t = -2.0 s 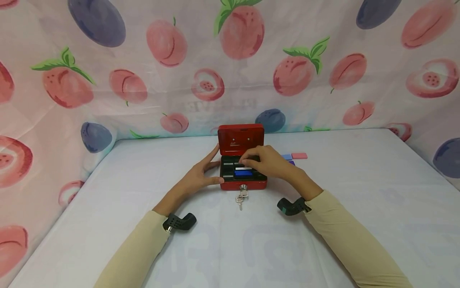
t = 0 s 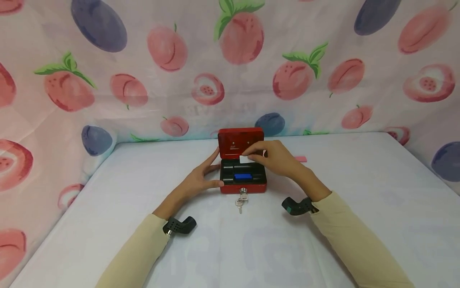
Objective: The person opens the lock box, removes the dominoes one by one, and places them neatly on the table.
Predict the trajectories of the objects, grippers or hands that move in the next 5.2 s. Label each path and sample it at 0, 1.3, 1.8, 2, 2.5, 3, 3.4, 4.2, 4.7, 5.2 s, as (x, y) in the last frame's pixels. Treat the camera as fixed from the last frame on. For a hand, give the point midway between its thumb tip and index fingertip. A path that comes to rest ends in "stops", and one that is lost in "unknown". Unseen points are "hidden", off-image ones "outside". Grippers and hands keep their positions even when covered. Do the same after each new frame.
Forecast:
white domino: (247, 159) (293, 155) (303, 160) (304, 164) stops
right hand: (247, 157) (293, 153) (301, 158) (304, 161) (304, 164) stops

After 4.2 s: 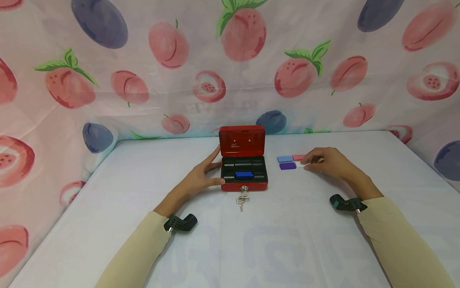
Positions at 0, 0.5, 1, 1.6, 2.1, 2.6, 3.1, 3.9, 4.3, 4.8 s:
right hand: (305, 165) (306, 165) (306, 165) (306, 165) (307, 164) (307, 161) (303, 156) (287, 154) (274, 157) (251, 160)

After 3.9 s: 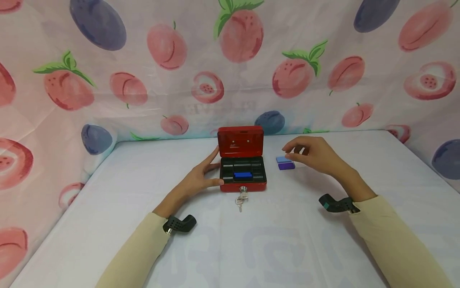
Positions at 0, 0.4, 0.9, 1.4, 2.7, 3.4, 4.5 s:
right hand: (286, 154) (272, 158) (249, 160) (241, 176) stops

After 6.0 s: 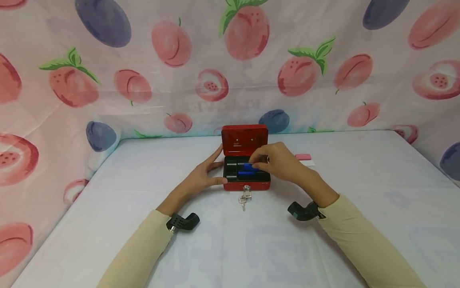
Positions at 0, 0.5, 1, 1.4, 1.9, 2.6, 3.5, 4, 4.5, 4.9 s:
dark blue domino: (251, 167) (250, 167) (250, 167) (251, 168) (260, 160) (283, 162) (296, 173) stops
right hand: (252, 167) (251, 167) (252, 168) (252, 168) (264, 161) (286, 163) (298, 174) stops

